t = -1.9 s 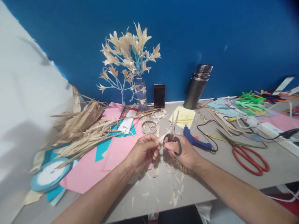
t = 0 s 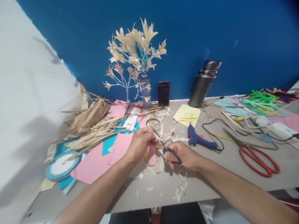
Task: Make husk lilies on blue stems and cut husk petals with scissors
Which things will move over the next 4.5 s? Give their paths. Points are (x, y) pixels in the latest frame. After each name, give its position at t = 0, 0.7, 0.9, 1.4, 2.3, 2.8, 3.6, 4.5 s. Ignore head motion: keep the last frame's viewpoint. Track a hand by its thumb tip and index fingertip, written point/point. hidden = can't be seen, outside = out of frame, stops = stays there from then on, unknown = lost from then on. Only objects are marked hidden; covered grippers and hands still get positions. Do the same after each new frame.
black-handled scissors: (166, 149) (176, 135) (179, 132) (181, 130) (181, 132) (170, 139) (166, 146) (167, 144)
pale husk strip: (158, 142) (162, 142) (166, 139) (169, 140) (167, 138) (161, 138) (160, 139) (156, 135)
left hand: (156, 137)/(154, 139) (160, 137)/(156, 137) (164, 141)/(161, 141) (170, 143)/(164, 144) (170, 144)/(165, 142) (162, 138)/(158, 140) (160, 138)/(157, 139) (155, 137)/(154, 127)
right hand: (163, 155)/(171, 166) (165, 144)/(168, 143) (168, 139)/(170, 137) (172, 137)/(172, 135) (170, 137)/(173, 135) (165, 144)/(165, 149) (164, 152)/(171, 162) (168, 149)/(170, 162)

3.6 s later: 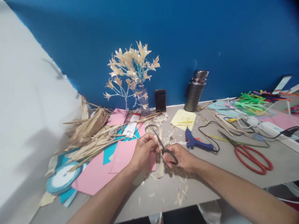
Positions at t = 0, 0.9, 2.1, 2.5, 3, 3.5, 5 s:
black-handled scissors: (164, 150) (166, 148) (165, 154) (165, 153) (174, 140) (176, 139) (188, 127)
pale husk strip: (159, 144) (155, 140) (153, 140) (153, 139) (161, 148) (163, 145) (177, 144)
left hand: (158, 143)/(156, 144) (154, 142)/(152, 133) (150, 140)/(150, 131) (152, 139)/(149, 130) (159, 144)/(155, 136) (159, 139)/(158, 139) (161, 141)/(156, 143)
right hand: (162, 155)/(170, 165) (166, 152)/(169, 166) (164, 161)/(172, 170) (163, 160)/(173, 169) (163, 150)/(166, 146) (165, 149)/(168, 145) (177, 134)/(178, 135)

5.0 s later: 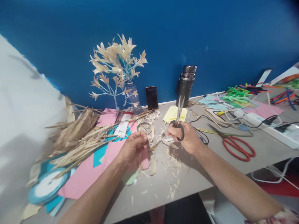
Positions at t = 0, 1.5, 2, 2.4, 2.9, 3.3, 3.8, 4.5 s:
black-handled scissors: (178, 123) (205, 164) (199, 168) (196, 168) (202, 166) (178, 156) (175, 158) (175, 158)
pale husk strip: (167, 140) (191, 166) (191, 168) (187, 173) (190, 174) (165, 169) (164, 179) (165, 182)
small cut husk petal: (148, 137) (157, 113) hidden hidden hidden hidden hidden hidden
left hand: (151, 139)/(147, 141) (157, 116)/(153, 116) (138, 127)/(135, 135) (138, 162)/(137, 168) (144, 167)/(141, 174) (164, 184)/(160, 192) (163, 179)/(162, 187) (162, 182)/(161, 187)
right hand: (167, 131)/(169, 131) (194, 164)/(196, 163) (190, 168)/(194, 167) (188, 169)/(193, 167) (187, 170)/(191, 167) (162, 165)/(165, 162) (162, 168)/(169, 169) (164, 175)/(168, 168)

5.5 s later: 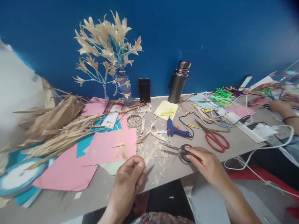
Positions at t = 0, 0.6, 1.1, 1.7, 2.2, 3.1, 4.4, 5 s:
pale husk strip: (149, 157) (152, 159) (146, 155) (145, 160) (126, 165) (127, 167) (140, 164) (137, 172)
thin wooden stick: (198, 113) (198, 113) (194, 109) (175, 127) (125, 172) (122, 178) (121, 168) (161, 154)
left hand: (145, 159)/(143, 167) (150, 161)/(146, 164) (143, 159)/(140, 169) (140, 163)/(138, 174) (139, 175)/(141, 183) (133, 172)/(133, 179) (131, 170)/(131, 178) (128, 173)/(128, 180)
right hand: (188, 155)/(183, 149) (209, 128)/(207, 128) (198, 110)/(198, 112) (139, 168)/(143, 176) (140, 168)/(142, 185) (140, 166)/(145, 188) (142, 171)/(144, 176) (168, 151)/(175, 172)

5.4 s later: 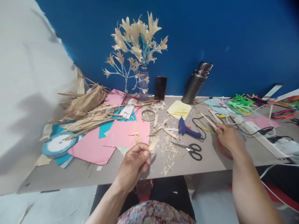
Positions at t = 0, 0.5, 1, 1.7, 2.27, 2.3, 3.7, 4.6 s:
black-handled scissors: (189, 149) (188, 149) (193, 154) (159, 155) hidden hidden (164, 167) (176, 149)
pale husk strip: (152, 146) (149, 143) (143, 144) (150, 144) (142, 144) (142, 144) (147, 153) (152, 138)
left hand: (150, 150)/(148, 153) (150, 150)/(148, 152) (150, 151)/(150, 153) (152, 151)/(154, 156) (141, 149)/(142, 151) (141, 150)/(142, 151) (146, 153)/(148, 158) (156, 133)/(154, 140)
right hand: (217, 128)/(215, 128) (196, 152)/(196, 150) (199, 151)/(199, 150) (166, 152)/(164, 159) (188, 158)/(166, 157) (188, 160)/(166, 158) (157, 178)/(169, 176) (169, 154)/(177, 156)

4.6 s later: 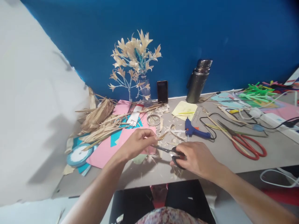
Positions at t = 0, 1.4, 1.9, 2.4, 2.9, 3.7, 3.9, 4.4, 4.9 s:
black-handled scissors: (172, 154) (167, 158) (164, 166) (163, 166) (177, 148) (178, 143) (162, 162) stops
pale husk strip: (156, 143) (154, 141) (152, 144) (151, 145) (157, 146) (162, 149) (155, 142) stops
left hand: (158, 138)/(157, 144) (153, 142)/(150, 147) (152, 142)/(149, 147) (150, 143)/(148, 148) (157, 146)/(153, 149) (162, 150)/(159, 156) (155, 143)/(155, 150) stops
right hand: (176, 157)/(184, 159) (162, 168)/(162, 166) (162, 177)/(164, 179) (158, 178)/(163, 180) (162, 156)/(166, 150) (167, 150)/(167, 150) (161, 166)/(160, 170) (156, 169)/(162, 174) (156, 169)/(163, 175)

